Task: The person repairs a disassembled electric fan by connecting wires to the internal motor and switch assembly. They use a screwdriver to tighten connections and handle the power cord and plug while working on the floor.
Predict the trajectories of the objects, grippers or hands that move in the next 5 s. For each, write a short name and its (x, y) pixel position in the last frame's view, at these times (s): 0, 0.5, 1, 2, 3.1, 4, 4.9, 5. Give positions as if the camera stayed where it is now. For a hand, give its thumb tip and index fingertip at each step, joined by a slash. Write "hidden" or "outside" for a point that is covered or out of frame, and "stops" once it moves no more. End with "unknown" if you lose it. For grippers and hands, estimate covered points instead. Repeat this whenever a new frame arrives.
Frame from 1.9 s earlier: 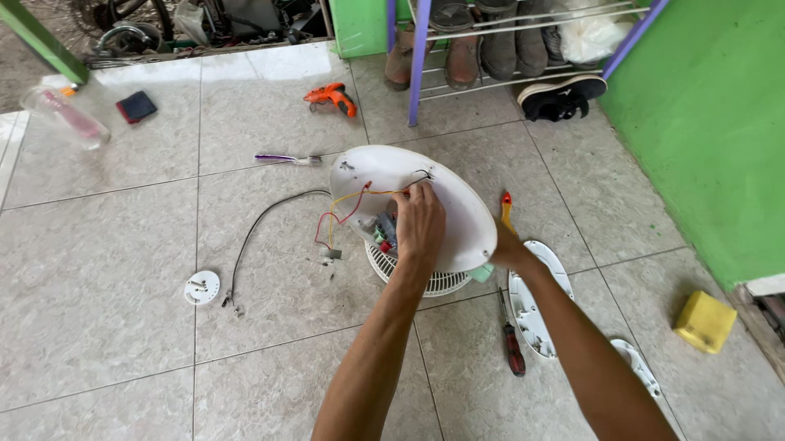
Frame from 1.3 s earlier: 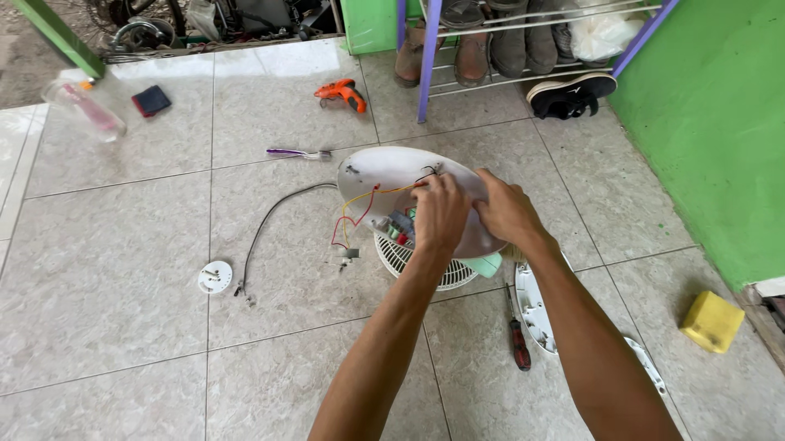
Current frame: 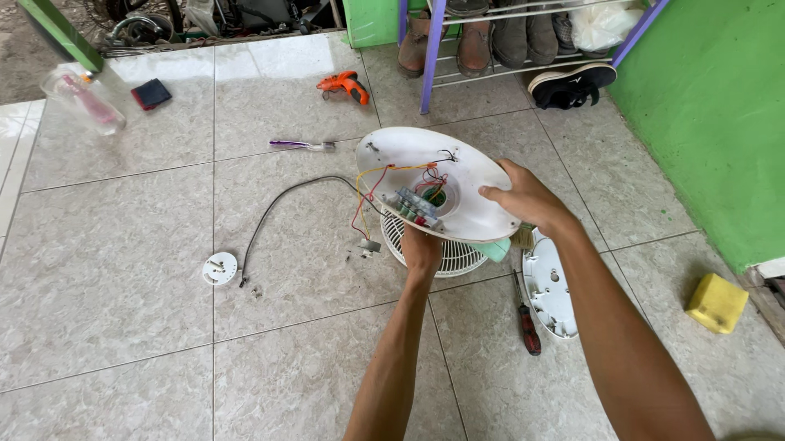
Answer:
white oval fan base with wiring: (438, 183) (427, 176) (419, 166) (384, 200) (371, 205) (385, 202) (419, 192) (421, 194)
green fan body with white grille: (442, 249) (434, 241) (432, 233) (442, 241) (447, 248) stops
left hand: (436, 222)/(428, 218) (442, 216)/(434, 215) (448, 204)/(441, 207) (454, 205)/(427, 189) (412, 218)/(409, 195) (403, 259)/(398, 235) (399, 246)/(403, 216) (388, 259)/(388, 221)
right hand: (482, 190)/(491, 171) (458, 235)/(461, 205) (460, 226)/(468, 193) (469, 234)/(466, 195) (399, 266)/(406, 204) (421, 220)/(431, 180) (480, 194)/(481, 168) (478, 196)/(478, 171)

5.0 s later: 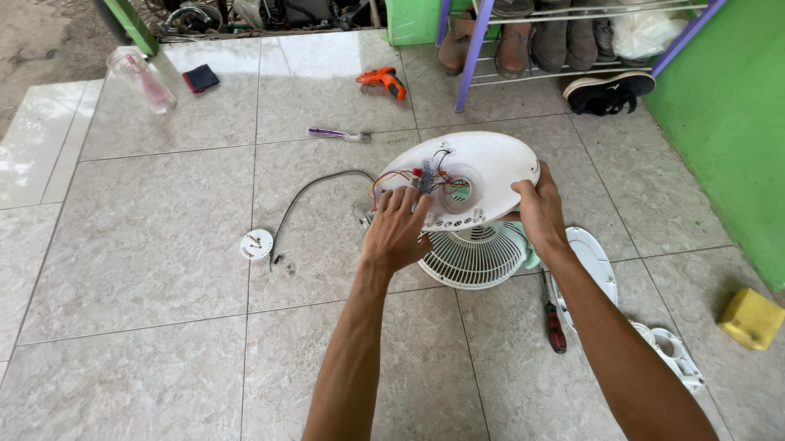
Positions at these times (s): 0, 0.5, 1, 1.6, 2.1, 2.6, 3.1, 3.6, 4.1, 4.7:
white oval fan base with wiring: (460, 179) (493, 170) (505, 164) (505, 157) (496, 159) (495, 164) (493, 162) (499, 156) (507, 167) (507, 167)
left hand: (422, 240)/(426, 203) (438, 220)/(445, 206) (444, 203)/(455, 187) (445, 193)/(457, 175) (448, 194)/(461, 175) (459, 191)/(459, 174) (450, 192)/(457, 157) (444, 198)/(456, 159) (383, 210)/(390, 178) (281, 267)/(282, 251)
right hand: (517, 183)/(518, 161) (562, 170)/(559, 154) (585, 176)/(563, 169) (570, 173)/(572, 170) (514, 172)/(528, 121) (521, 182)/(538, 142) (521, 170)/(536, 136) (518, 156)/(522, 138) (437, 192)/(432, 183) (337, 246)/(332, 241)

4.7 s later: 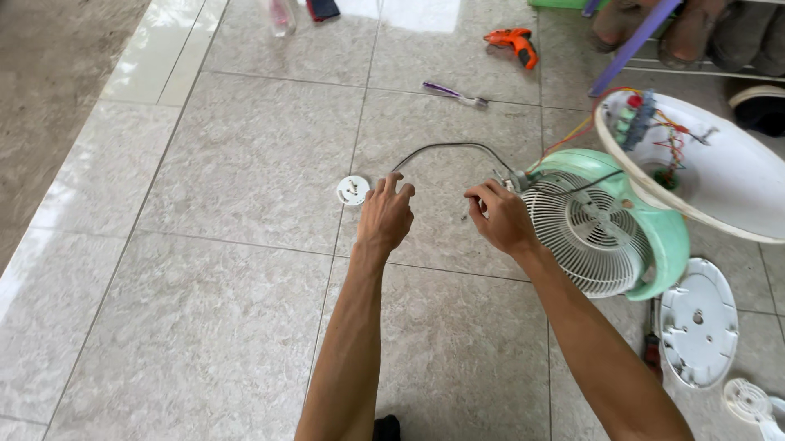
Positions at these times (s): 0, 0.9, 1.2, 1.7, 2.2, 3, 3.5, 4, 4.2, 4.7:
white oval fan base with wiring: (697, 165) (697, 165) (697, 165) (697, 165) (697, 165) (697, 165) (682, 174) (666, 176) stops
small black wire sleeve: (376, 202) (376, 202) (370, 214) (374, 209) (413, 196) (590, 207) (705, 206) (725, 193) (719, 188) (703, 171)
left hand: (405, 210)/(410, 194) (359, 232)/(356, 214) (358, 235)/(356, 215) (367, 208)/(367, 201) (403, 195)/(408, 194) (589, 213)/(584, 210) (651, 217)/(671, 188) (658, 228)/(669, 215) (676, 233)/(661, 214) (662, 146)/(673, 128)
right hand: (472, 205)/(468, 198) (374, 221)/(374, 212) (369, 216)/(368, 207) (375, 210)/(377, 208) (418, 199)/(417, 192) (612, 222)/(612, 211) (725, 213)/(733, 205) (745, 197)/(746, 193) (739, 190)/(737, 188) (721, 172)/(721, 168)

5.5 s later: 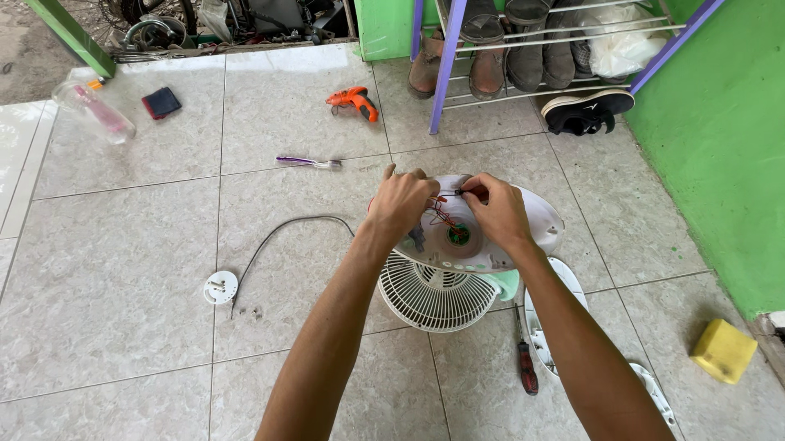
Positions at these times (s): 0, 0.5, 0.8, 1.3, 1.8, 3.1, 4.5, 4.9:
left hand: (422, 198)/(431, 195) (421, 192)/(428, 189) (424, 196)/(432, 195) (429, 195)/(435, 189) (436, 201)/(447, 185) (442, 201)/(442, 194) (445, 195)/(449, 185) (444, 193)/(446, 189)

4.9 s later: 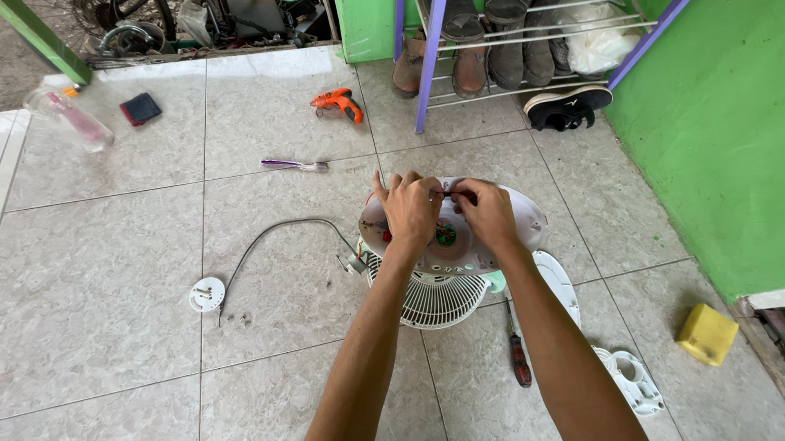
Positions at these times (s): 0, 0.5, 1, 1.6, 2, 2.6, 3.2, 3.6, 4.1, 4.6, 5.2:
small black wire sleeve: (446, 194) (444, 192) (444, 193) (438, 213) stops
left hand: (434, 194)/(436, 190) (433, 196)/(435, 191) (433, 197)/(436, 190) (413, 208)/(404, 197) (315, 266)/(309, 257) (198, 339)/(192, 331) (206, 363)/(196, 344) (224, 363)/(217, 333) (214, 355)/(208, 332) (216, 355)/(214, 337) (219, 345)/(224, 332)
right hand: (457, 197)/(452, 189) (453, 196)/(451, 187) (455, 200)/(452, 190) (455, 208)/(456, 199) (357, 249)/(358, 238) (237, 311)/(237, 298) (238, 333)/(232, 324) (241, 335)/(239, 329) (243, 320)/(245, 318) (244, 341)/(240, 334) (247, 330)/(247, 326)

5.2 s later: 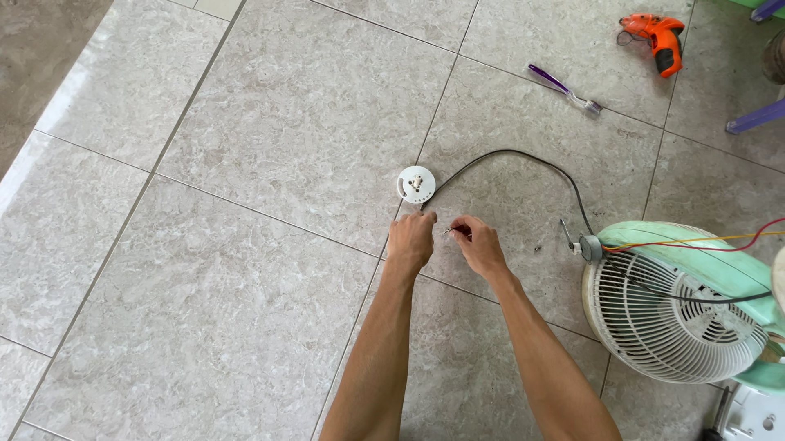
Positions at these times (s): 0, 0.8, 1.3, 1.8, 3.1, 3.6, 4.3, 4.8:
small clear wire connector: (448, 230) (451, 222) (501, 212) (561, 241) (618, 280) (611, 290) (607, 297) (600, 291)
left hand: (425, 233)/(433, 221) (430, 234)/(433, 223) (497, 214)/(497, 207) (556, 230)/(553, 232) (604, 276)/(610, 262) (603, 275)/(605, 265) (540, 267)/(542, 261) (600, 287)/(605, 282)
right hand: (453, 233)/(453, 227) (450, 223)/(452, 219) (505, 213)/(503, 207) (565, 245)/(567, 235) (623, 286)/(623, 276) (617, 296)/(618, 287) (596, 293)/(598, 286) (593, 304)/(598, 293)

